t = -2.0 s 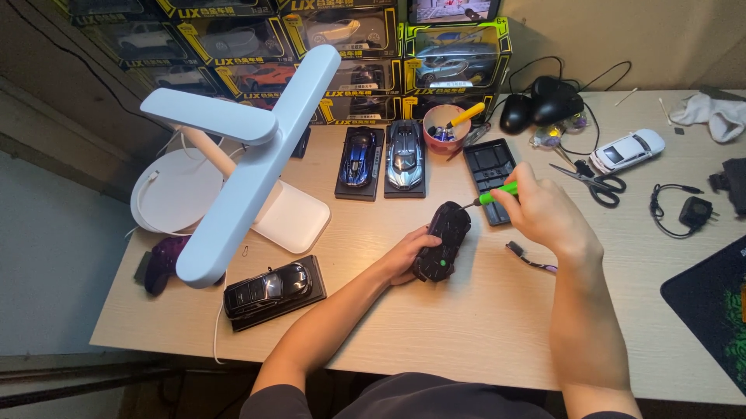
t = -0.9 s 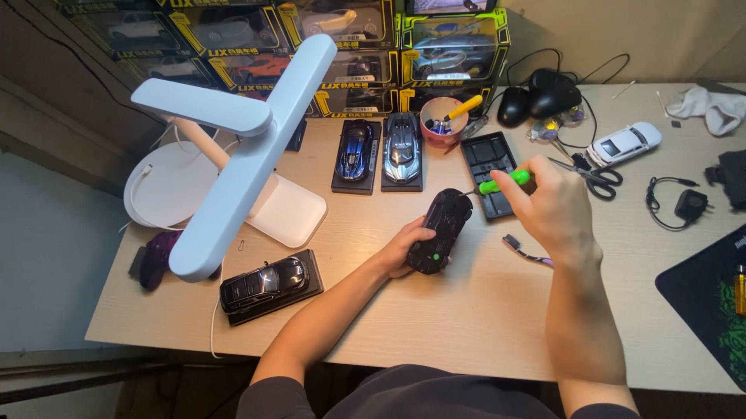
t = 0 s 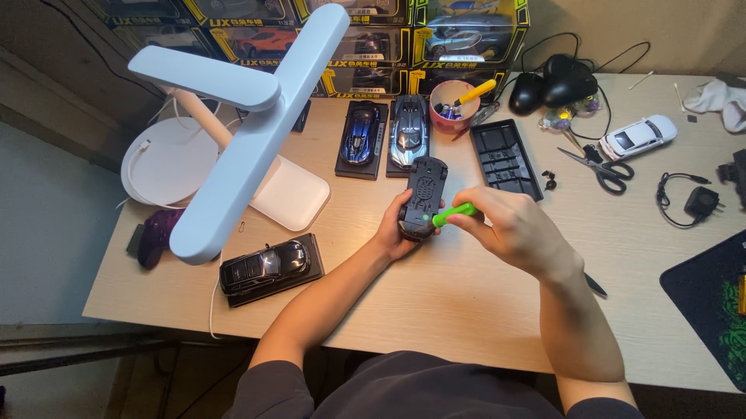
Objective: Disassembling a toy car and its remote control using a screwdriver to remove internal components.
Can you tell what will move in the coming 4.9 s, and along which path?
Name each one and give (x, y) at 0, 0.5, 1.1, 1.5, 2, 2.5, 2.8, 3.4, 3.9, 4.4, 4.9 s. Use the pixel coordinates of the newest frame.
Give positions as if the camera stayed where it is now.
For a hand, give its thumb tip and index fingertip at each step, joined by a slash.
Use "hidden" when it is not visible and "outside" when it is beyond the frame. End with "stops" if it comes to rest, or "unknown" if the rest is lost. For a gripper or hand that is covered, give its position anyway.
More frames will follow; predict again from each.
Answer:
green screwdriver: (451, 214) (449, 216) (435, 231) (435, 234) (442, 233) (444, 230) (438, 236) (435, 235) (441, 232) stops
left hand: (411, 187)/(434, 192) (411, 188)/(434, 193) (422, 201)/(428, 186) stops
right hand: (452, 213)/(452, 204) (449, 218)/(448, 210) (425, 236)/(438, 225) (428, 241)/(429, 226) (439, 221)/(463, 233) (435, 240)/(448, 216) (425, 244)/(447, 226) (432, 227)/(455, 231) (428, 240)/(443, 214) (430, 232)/(464, 231) (431, 239)/(448, 220)

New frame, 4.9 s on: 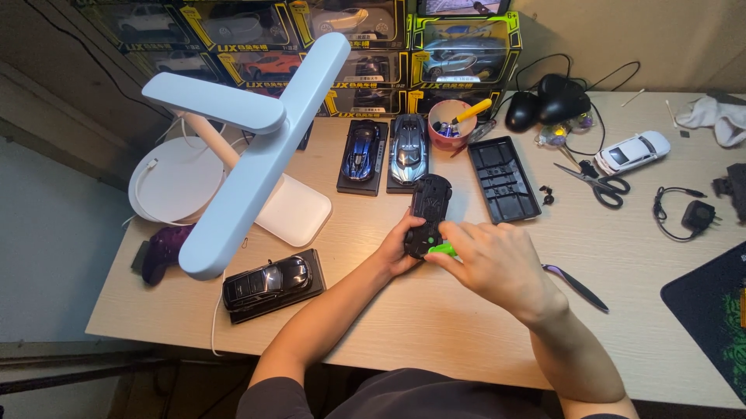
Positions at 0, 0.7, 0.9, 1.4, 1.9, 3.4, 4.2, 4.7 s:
right hand: (430, 255)/(447, 236) (428, 255)/(452, 241) (425, 258)/(443, 250) (446, 253)/(449, 247) (435, 254)/(450, 242) (438, 252)/(450, 230) (429, 244)/(465, 247) (442, 252)/(440, 238)

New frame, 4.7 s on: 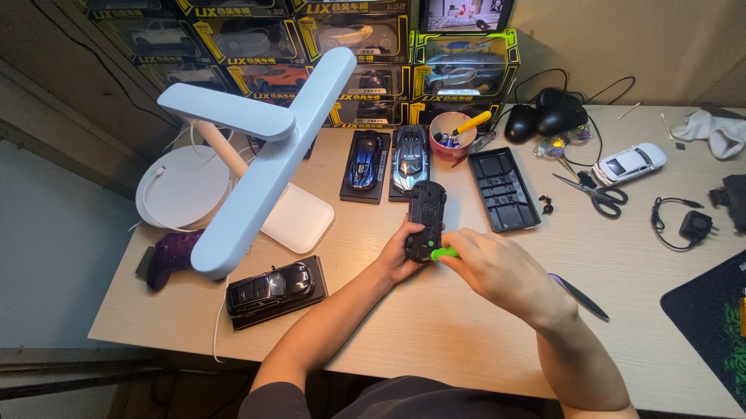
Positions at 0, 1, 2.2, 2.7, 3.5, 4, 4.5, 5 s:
black toy car with green sticker: (425, 221) (425, 219) (432, 225) (433, 227) (438, 231) stops
green screwdriver: (444, 253) (444, 253) (477, 223) (458, 218) (461, 226) (463, 226) (463, 220) (462, 214)
left hand: (423, 226)/(424, 213) (424, 225)/(424, 213) (432, 233)/(435, 213) (432, 234)/(436, 217) (438, 242)/(444, 220) stops
right hand: (443, 257)/(441, 244) (442, 259)/(463, 258) (484, 238)/(496, 221) (465, 223)/(465, 213) (467, 234)/(477, 234) (465, 234)/(467, 224) (465, 231)/(476, 205) (472, 213)/(480, 205)

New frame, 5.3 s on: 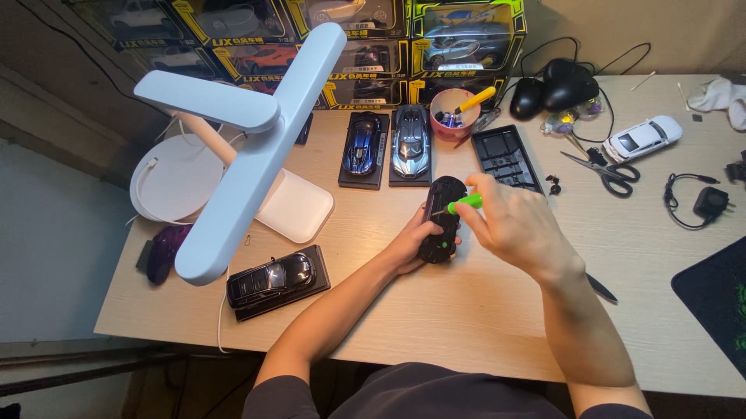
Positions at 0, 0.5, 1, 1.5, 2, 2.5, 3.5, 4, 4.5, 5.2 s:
right hand: (463, 206)/(473, 189) (469, 205)/(482, 199) (461, 203)/(492, 199) (461, 213)/(470, 201) (463, 205)/(494, 204) (454, 206)/(490, 205) (480, 192)/(501, 201) (463, 199)/(495, 197) (459, 207)/(476, 191) (458, 206)/(481, 198)

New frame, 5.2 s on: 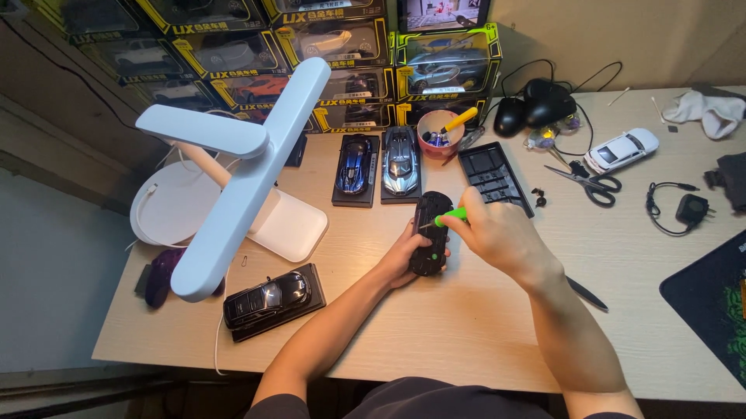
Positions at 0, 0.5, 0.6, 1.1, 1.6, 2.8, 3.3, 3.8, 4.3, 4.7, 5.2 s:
green screwdriver: (450, 216) (496, 203) (486, 208) (469, 211) (469, 212) (469, 215) (469, 218) (469, 214) (474, 212) (475, 216) (474, 219)
left hand: (432, 242)/(434, 219) (424, 232)/(429, 210) stops
right hand: (444, 220)/(465, 212) (498, 207)/(505, 196) (492, 214)/(495, 198) (473, 211)/(473, 202) (466, 221)/(482, 200) (480, 208)/(500, 207) (479, 207)/(504, 217) (471, 204)/(500, 209) (485, 212)/(487, 202) (498, 219)/(492, 204) (486, 213)/(512, 214)

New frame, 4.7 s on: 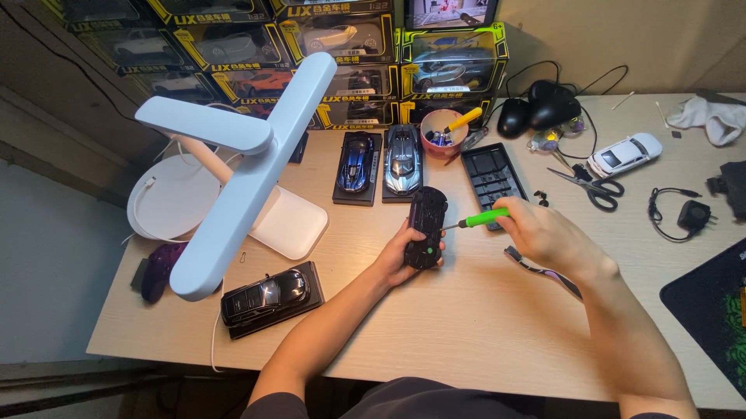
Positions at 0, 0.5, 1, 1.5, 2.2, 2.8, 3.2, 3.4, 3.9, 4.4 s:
right hand: (503, 223)/(497, 207) (490, 217)/(516, 219) (488, 220)/(502, 210) (490, 222)/(499, 213) (486, 227)/(494, 215) (487, 231)/(499, 221) (493, 231)/(496, 217) (491, 227)/(506, 224) (495, 216)/(512, 224) (491, 228)/(502, 225)

